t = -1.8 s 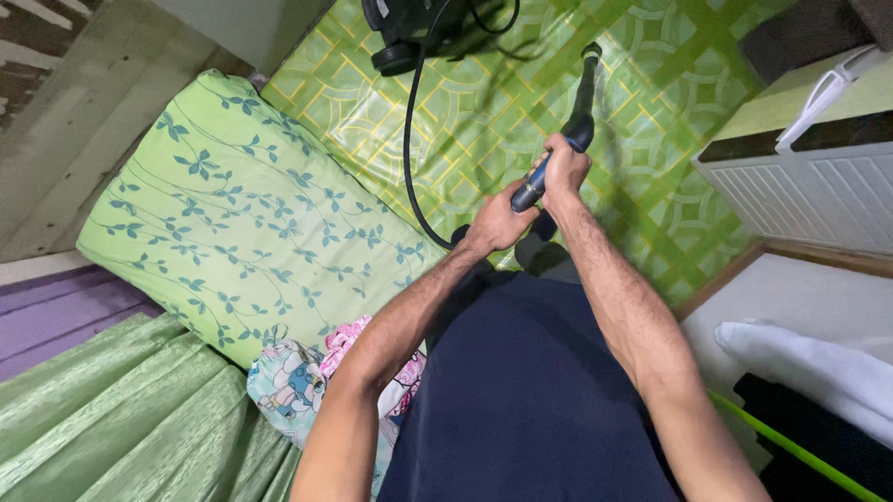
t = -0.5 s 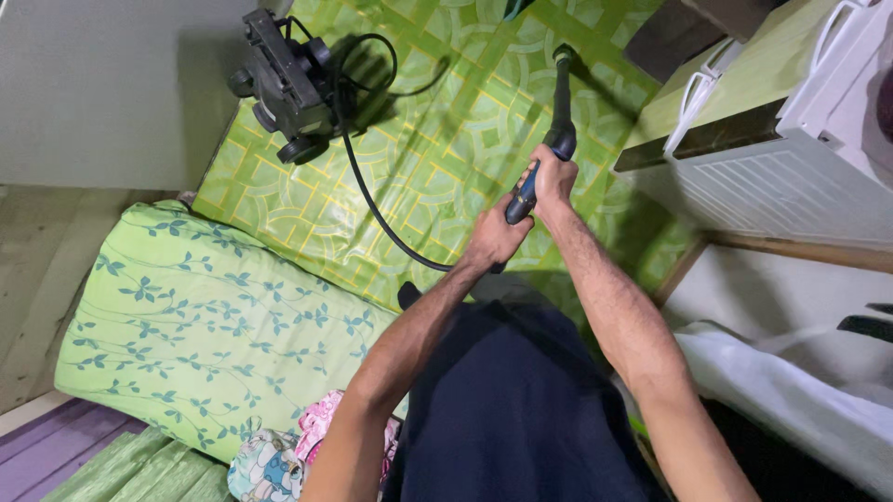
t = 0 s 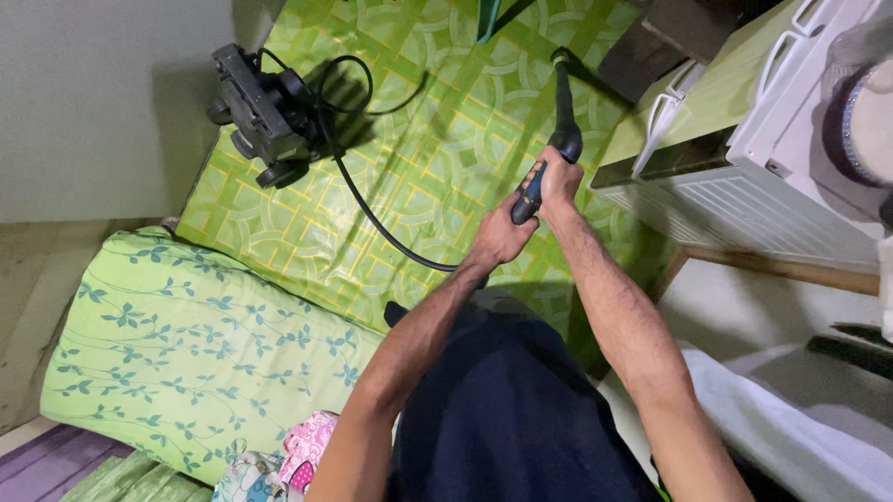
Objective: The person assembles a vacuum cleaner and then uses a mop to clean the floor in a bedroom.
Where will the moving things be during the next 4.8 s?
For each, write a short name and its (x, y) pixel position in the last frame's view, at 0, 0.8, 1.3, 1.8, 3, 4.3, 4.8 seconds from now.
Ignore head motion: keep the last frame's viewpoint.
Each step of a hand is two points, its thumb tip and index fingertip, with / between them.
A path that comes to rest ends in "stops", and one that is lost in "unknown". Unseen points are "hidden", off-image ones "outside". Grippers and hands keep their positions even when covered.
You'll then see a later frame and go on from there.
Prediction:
black and blue cleaner wand with hose: (567, 137) (591, 177) (522, 226) (403, 239) (352, 249) (537, 282) (517, 266)
left hand: (534, 223)/(523, 194) (540, 254)/(533, 218) (468, 293)/(468, 260) (369, 317)/(364, 289) (338, 333)/(329, 300) (485, 348)/(486, 312) (469, 333)/(464, 301)
right hand: (541, 153)/(543, 161) (564, 185)/(564, 196) (497, 227)/(497, 236) (380, 247)/(385, 255) (346, 255)/(350, 263) (521, 273)/(522, 283) (495, 257)/(500, 263)

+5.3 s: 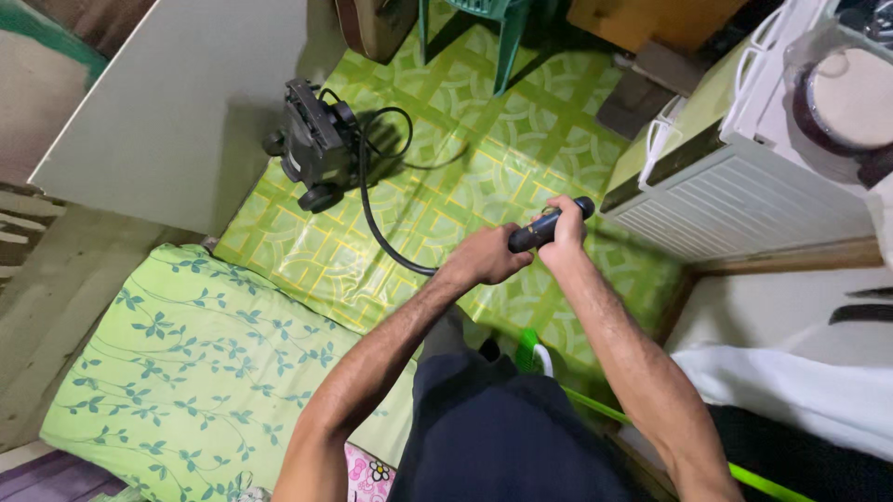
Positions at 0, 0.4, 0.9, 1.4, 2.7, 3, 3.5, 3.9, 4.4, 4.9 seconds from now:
black and blue cleaner wand with hose: (569, 211) (532, 136) (475, 36) outside outside outside outside (323, 15) (314, 42) (315, 28)
black wheeled vacuum cleaner body: (321, 144) (321, 144) (321, 144) (321, 144) (321, 144) (321, 144) (321, 144) (337, 134) (349, 158) (359, 159)
left hand: (529, 259)/(518, 239) (493, 155)/(485, 128) (421, 27)/outside outside outside outside outside (343, 46)/(321, 45) (362, 99)/(338, 103) (369, 105)/(341, 112)
right hand: (554, 198)/(555, 205) (534, 114)/(522, 128) (482, 17)/(455, 32) outside outside outside outside (336, 38)/(345, 38) (334, 61)/(341, 59) (334, 47)/(340, 45)

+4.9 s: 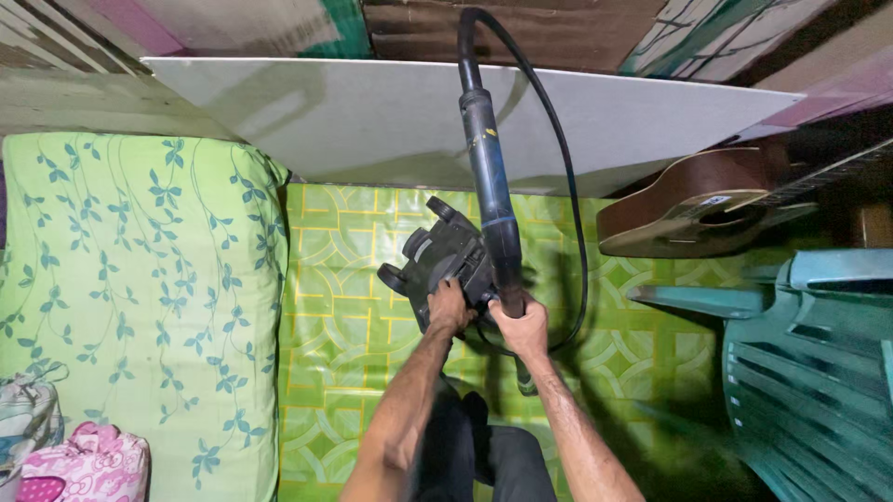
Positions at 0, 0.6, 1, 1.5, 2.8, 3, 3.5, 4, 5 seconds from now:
black and blue cleaner wand with hose: (507, 261) (588, 330) (642, 446) outside outside outside outside outside outside
black wheeled vacuum cleaner body: (446, 265) (439, 310) (444, 320) (498, 365) outside (681, 498) (680, 493) (668, 476) (653, 444)
left hand: (475, 315)/(453, 282) (474, 353)/(440, 320) (481, 392)/(448, 350) (537, 472)/(510, 415) outside outside outside outside outside
right hand: (493, 302)/(501, 302) (552, 345)/(560, 349) (591, 431)/(602, 433) outside outside outside outside outside outside

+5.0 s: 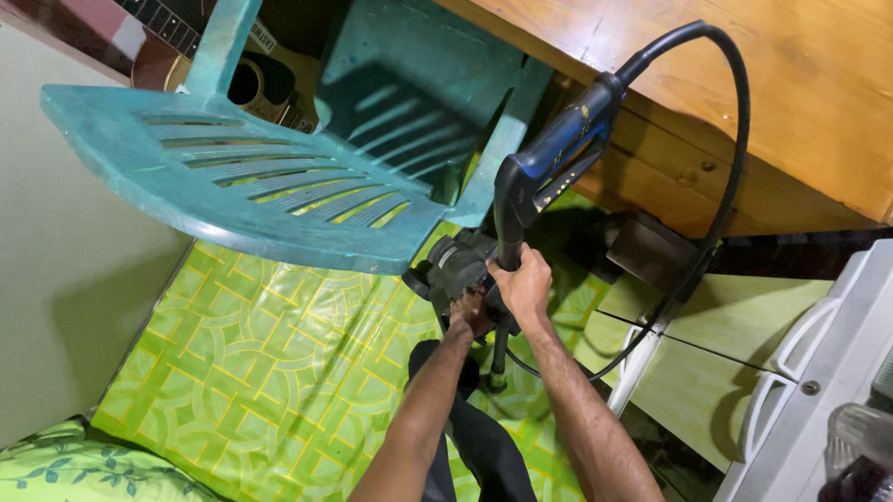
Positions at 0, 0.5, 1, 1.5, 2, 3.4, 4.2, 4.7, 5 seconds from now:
black and blue cleaner wand with hose: (509, 237) (513, 254) (518, 274) (525, 279) (526, 283) (534, 321) (548, 332) stops
black wheeled vacuum cleaner body: (463, 276) (464, 286) (465, 283) (472, 284) (471, 286) (485, 292) (492, 339) stops
left hand: (498, 319)/(480, 287) (503, 333)/(484, 309) (500, 338)/(486, 319) (497, 339)/(489, 325) (500, 341)/(492, 320) (530, 357)/(524, 335) outside outside outside
right hand: (489, 262)/(508, 249) (495, 276)/(512, 268) (498, 294)/(514, 285) (508, 299)/(522, 287) (511, 302)/(528, 290) (549, 330)/(574, 310) outside outside outside

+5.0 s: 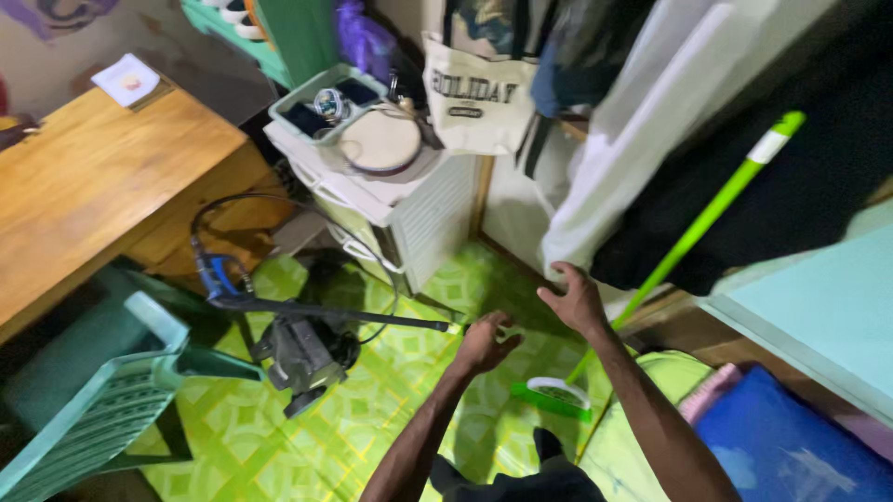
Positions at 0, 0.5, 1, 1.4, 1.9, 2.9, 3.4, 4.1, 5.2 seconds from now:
green and white broom: (677, 254) (677, 254) (659, 249) (606, 272) (535, 322) outside outside outside (274, 488)
left hand: (520, 340)/(509, 325) (649, 301)/(639, 283) (675, 301)/(662, 281) (650, 314)/(628, 290) (584, 357)/(575, 341) outside outside outside outside
right hand: (541, 290)/(555, 265) (680, 252)/(708, 224) (696, 232)/(725, 225) (630, 258)/(635, 257) (556, 362)/(560, 357) outside outside outside outside

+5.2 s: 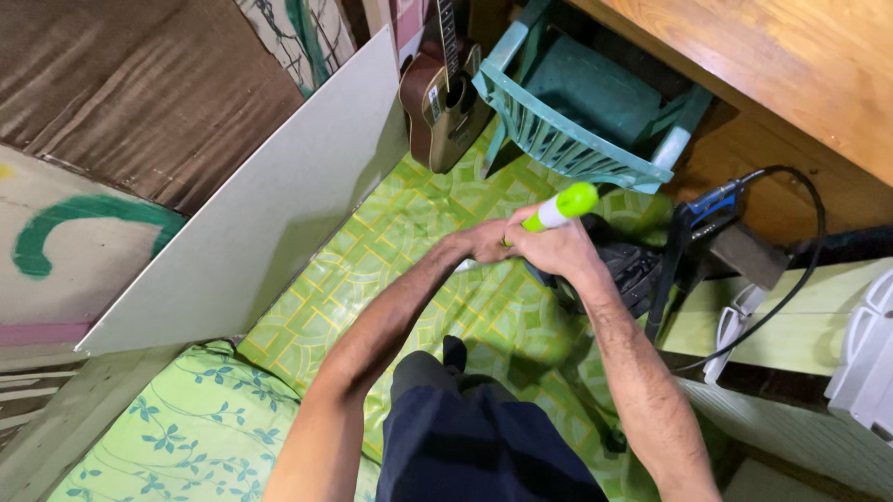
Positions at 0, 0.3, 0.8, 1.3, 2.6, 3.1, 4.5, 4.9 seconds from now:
green and white broom: (519, 231) (496, 222) (410, 268) (443, 338) outside outside outside outside
left hand: (528, 258)/(538, 241) (502, 241)/(495, 229) (412, 275)/(413, 256) (446, 339)/(451, 318) outside outside outside outside
right hand: (512, 231)/(512, 230) (489, 222)/(487, 226) (411, 290)/(411, 290) (436, 372)/(438, 366) outside outside outside outside

